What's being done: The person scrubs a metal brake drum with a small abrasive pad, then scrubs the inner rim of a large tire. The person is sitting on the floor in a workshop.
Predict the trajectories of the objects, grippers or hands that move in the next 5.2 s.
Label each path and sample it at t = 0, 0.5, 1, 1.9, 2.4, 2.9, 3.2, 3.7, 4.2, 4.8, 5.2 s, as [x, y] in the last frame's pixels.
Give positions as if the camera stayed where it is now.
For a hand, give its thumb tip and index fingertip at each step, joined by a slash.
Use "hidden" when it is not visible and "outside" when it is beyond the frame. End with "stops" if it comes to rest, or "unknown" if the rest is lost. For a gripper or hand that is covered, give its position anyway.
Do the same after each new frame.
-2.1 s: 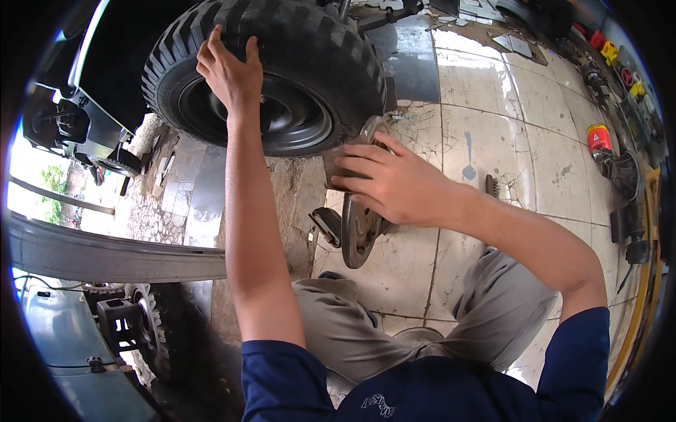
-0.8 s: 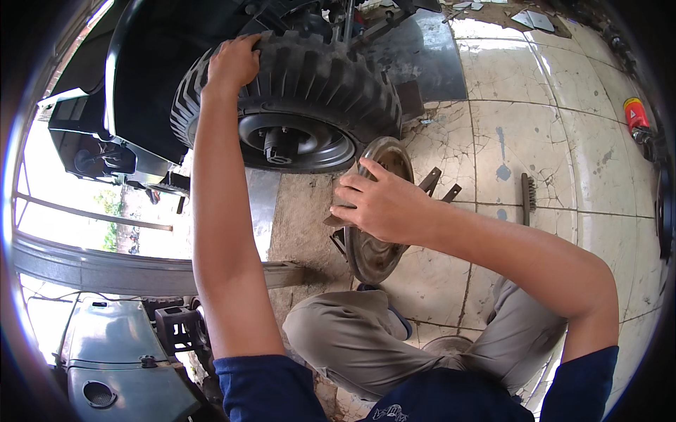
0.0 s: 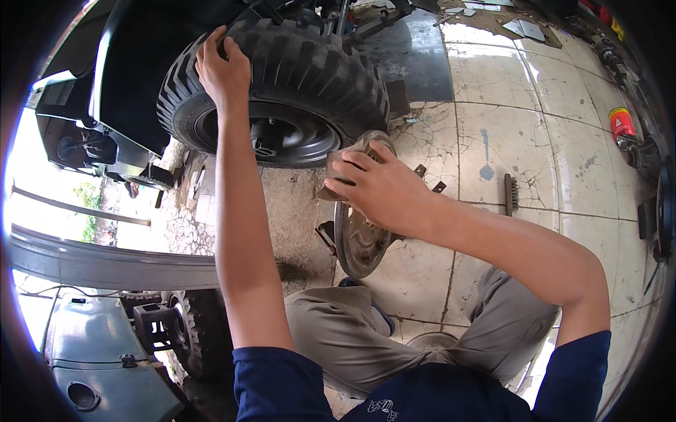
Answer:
brown sandpaper piece: [338, 174] [341, 177] [349, 166] [338, 192] [337, 191] [341, 168] [356, 139] [335, 168] [335, 161] [337, 178] [341, 167]
left hand: [234, 36]/[229, 25] [272, 63]/[253, 45] [272, 64]/[255, 46] [267, 70]/[248, 52] [272, 63]/[251, 47] [272, 64]/[251, 47] [274, 62]/[254, 44] [270, 61]/[228, 48] [269, 63]/[225, 49] [242, 81]/[228, 67] [244, 83]/[229, 69]
right hand: [350, 202]/[332, 181] [356, 205]/[339, 187] [361, 197]/[343, 178] [357, 215]/[339, 195] [364, 213]/[337, 198] [364, 188]/[344, 174] [377, 159]/[359, 146] [358, 180]/[341, 166] [356, 180]/[338, 166] [353, 196]/[344, 178] [353, 188]/[343, 173]

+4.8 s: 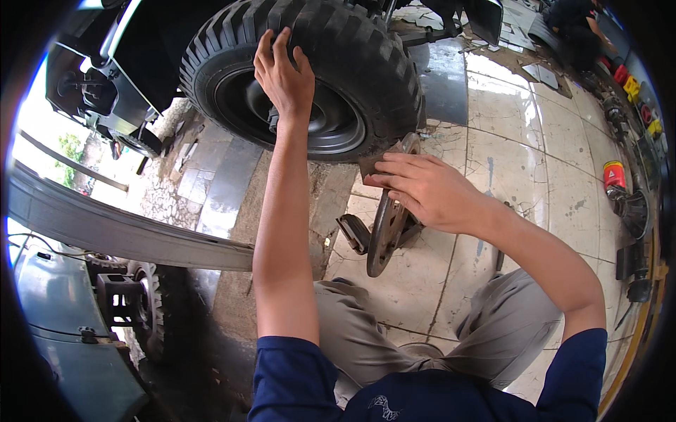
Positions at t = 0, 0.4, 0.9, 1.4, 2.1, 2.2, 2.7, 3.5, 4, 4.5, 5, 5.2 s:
brown sandpaper piece: [377, 168] [383, 158] [387, 151] [376, 169] [387, 154] [381, 164] [390, 148] [385, 163] [386, 155] [389, 155] [389, 150] [378, 165]
left hand: [296, 48]/[287, 28] [296, 50]/[286, 32] [300, 47]/[260, 35] [299, 49]/[262, 45] [300, 53]/[266, 40] [300, 57]/[271, 40] [303, 66]/[287, 42] [291, 65]/[275, 43] [277, 51]/[268, 49] [277, 49]/[271, 49] [295, 63]/[295, 67] [334, 122]/[329, 120]
right hand: [392, 188]/[382, 170] [393, 181]/[381, 165] [392, 174]/[382, 160] [394, 188]/[382, 168] [401, 182]/[388, 163] [399, 188]/[384, 169] [401, 184]/[389, 161] [402, 191]/[389, 167] [407, 185]/[390, 164] [410, 183]/[393, 161] [406, 183]/[392, 161] [399, 194]/[385, 172]

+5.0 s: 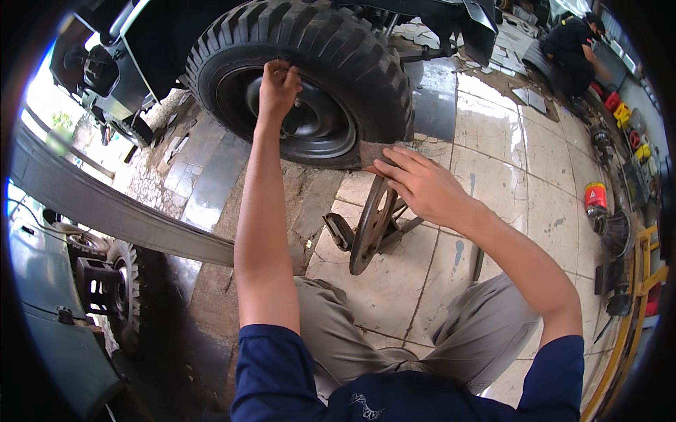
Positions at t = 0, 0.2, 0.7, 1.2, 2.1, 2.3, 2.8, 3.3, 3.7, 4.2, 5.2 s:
brown sandpaper piece: [377, 156] [367, 169] [383, 150] [374, 158] [387, 159] [385, 155] [382, 166] [384, 156] [377, 181] [385, 145] [383, 152]
left hand: [297, 68]/[296, 72] [326, 127]/[321, 126] [374, 177]/[373, 169] [380, 160]/[386, 152] [390, 163]/[372, 155] [388, 160]/[370, 154] [388, 159]/[367, 155] [387, 156]/[371, 151] [394, 153]/[403, 144] [383, 157]/[392, 148] [386, 165]/[387, 165]
right hand: [391, 187]/[380, 166] [384, 197]/[372, 175] [393, 180]/[383, 158] [397, 183]/[373, 163] [402, 187]/[383, 163] [402, 184]/[382, 162] [400, 189]/[376, 169] [403, 184]/[381, 164] [395, 210]/[372, 190] [396, 170]/[385, 154] [399, 176]/[384, 155]

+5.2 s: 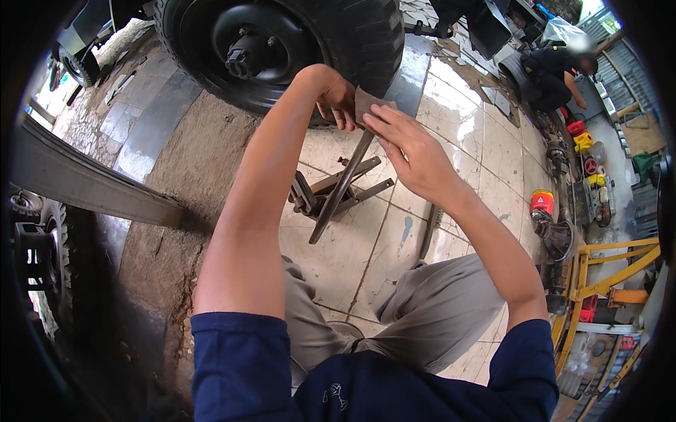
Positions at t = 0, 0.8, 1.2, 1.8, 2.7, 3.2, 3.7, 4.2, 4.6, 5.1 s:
brown sandpaper piece: [371, 110] [356, 115] [348, 122] [361, 107] [372, 117] [380, 111] [383, 123] [366, 121] [374, 126] [364, 119]
left hand: [359, 126]/[356, 127] [345, 119]/[338, 114] [348, 121]/[337, 113] [356, 129]/[330, 114] [348, 130]/[338, 117] [350, 121]/[336, 113] [357, 111]/[340, 106] [335, 112]/[329, 114] [332, 105]/[326, 106] [340, 118]/[334, 121]
right hand: [383, 139]/[370, 114] [376, 144]/[359, 121] [373, 149]/[356, 127] [387, 136]/[368, 118] [385, 153]/[367, 120] [388, 141]/[364, 112] [397, 139]/[374, 107] [376, 138]/[359, 108] [366, 146]/[356, 112] [362, 147]/[349, 118]

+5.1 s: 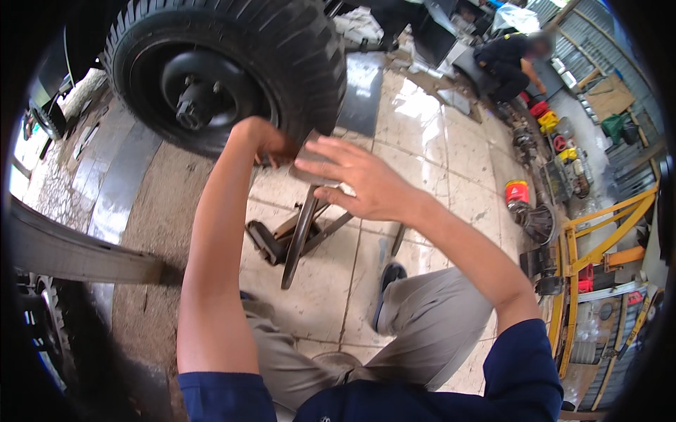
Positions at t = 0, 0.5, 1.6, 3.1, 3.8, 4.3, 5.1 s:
brown sandpaper piece: [314, 160] [305, 151] [329, 137] [323, 141] [315, 138] [316, 142] [321, 149]
left hand: [296, 156]/[291, 158] [298, 162]/[291, 159] [313, 163]/[293, 151] [229, 157]/[219, 156] [224, 162]/[212, 160] [226, 158]/[214, 157] [231, 156]/[219, 149]
right hand: [315, 191]/[299, 162] [321, 176]/[304, 157] [341, 147]/[325, 136] [331, 143]/[317, 141] [323, 145]/[317, 138] [325, 151]/[313, 138] [335, 149]/[326, 141]

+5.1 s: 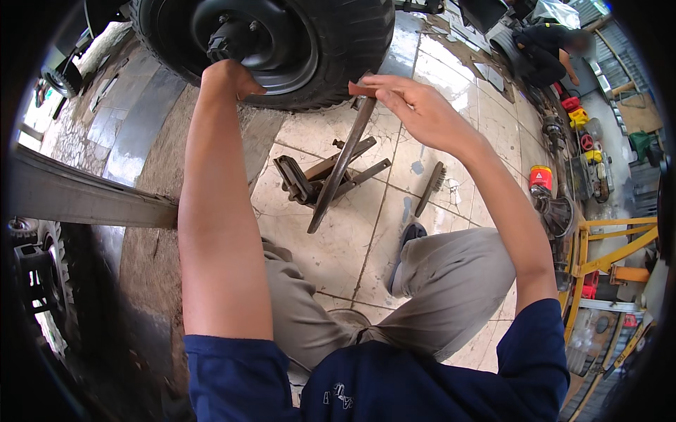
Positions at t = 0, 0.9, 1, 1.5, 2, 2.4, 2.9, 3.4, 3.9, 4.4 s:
brown sandpaper piece: [362, 89] [350, 95] [361, 87] [355, 90] [352, 90] [356, 89] [349, 89] [346, 83] [361, 86] [355, 88]
right hand: [378, 88]/[367, 82] [359, 126]/[340, 110] [370, 105]/[353, 90] [366, 105]/[350, 91] [364, 112]/[347, 98] [364, 106]/[352, 92] [357, 103]/[344, 94] [360, 101]/[344, 89] [371, 98]/[357, 91] [367, 102]/[354, 91]

